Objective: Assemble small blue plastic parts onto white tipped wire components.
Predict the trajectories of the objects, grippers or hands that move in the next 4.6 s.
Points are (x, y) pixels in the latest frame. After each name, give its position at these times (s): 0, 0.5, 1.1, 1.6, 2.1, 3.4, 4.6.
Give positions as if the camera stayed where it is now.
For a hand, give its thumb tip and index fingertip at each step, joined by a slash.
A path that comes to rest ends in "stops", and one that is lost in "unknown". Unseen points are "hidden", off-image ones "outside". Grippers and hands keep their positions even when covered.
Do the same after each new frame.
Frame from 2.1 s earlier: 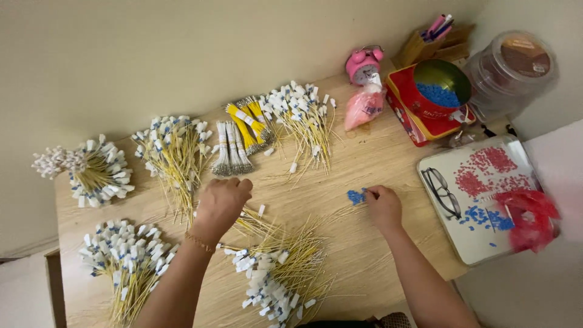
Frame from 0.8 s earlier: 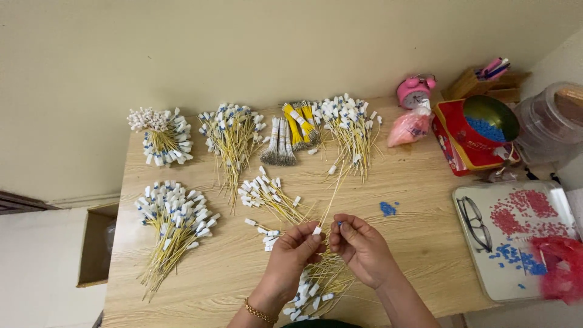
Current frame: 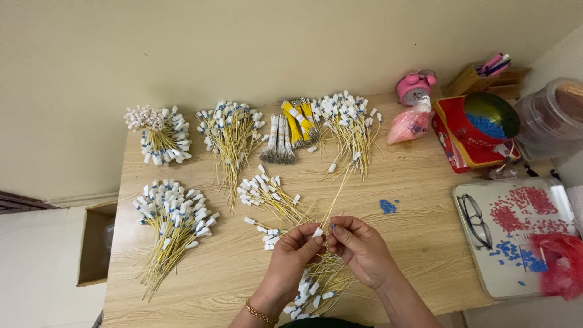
white-tipped yellow wire: (331, 207) (332, 207) (331, 213) (332, 229) hidden hidden hidden
white-tipped yellow wire: hidden hidden hidden hidden hidden (317, 196) (324, 227)
left hand: (319, 240)/(322, 230) (319, 243)/(320, 229) (318, 243)/(321, 233) (311, 253)/(315, 246) (302, 212)/(300, 214) (303, 203)/(302, 194) (308, 247)/(311, 236)
right hand: (337, 231)/(333, 221) (333, 232)/(331, 226) (324, 239)/(319, 232) (318, 258)/(313, 248) (358, 232)/(354, 224) (372, 208)/(373, 200) (318, 255)/(312, 236)

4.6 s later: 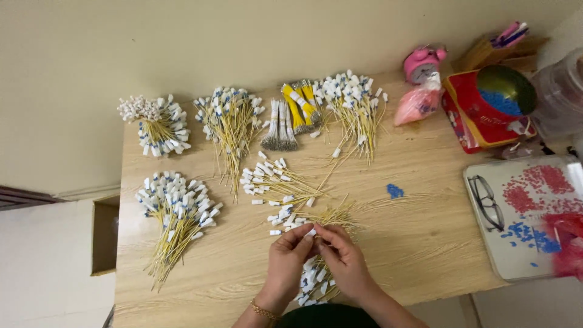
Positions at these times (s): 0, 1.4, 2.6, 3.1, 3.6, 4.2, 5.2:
white-tipped yellow wire: hidden (319, 208) (331, 198) hidden hidden hidden hidden
white-tipped yellow wire: hidden hidden hidden hidden hidden (252, 183) (325, 193)
left hand: (310, 240)/(313, 229) (318, 212)/(318, 204) (316, 229)/(321, 223) (276, 214)/(276, 209) (244, 190)/(248, 181) (251, 191)/(252, 183) (315, 226)/(323, 213)
right hand: (320, 249)/(314, 229) (404, 208)/(409, 205) (335, 222)/(331, 211) (364, 226)/(364, 218) (353, 223)/(350, 217) (328, 215)/(324, 207) (324, 224)/(317, 210)

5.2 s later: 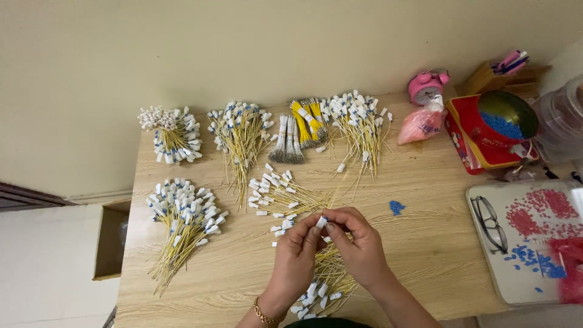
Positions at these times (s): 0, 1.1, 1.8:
white-tipped yellow wire: (332, 200) (343, 202) hidden
left hand: (321, 232)/(329, 219) (320, 232)/(329, 220) (248, 221)/(250, 208)
right hand: (330, 230)/(323, 216) (326, 241)/(322, 222) (382, 211)/(389, 219)

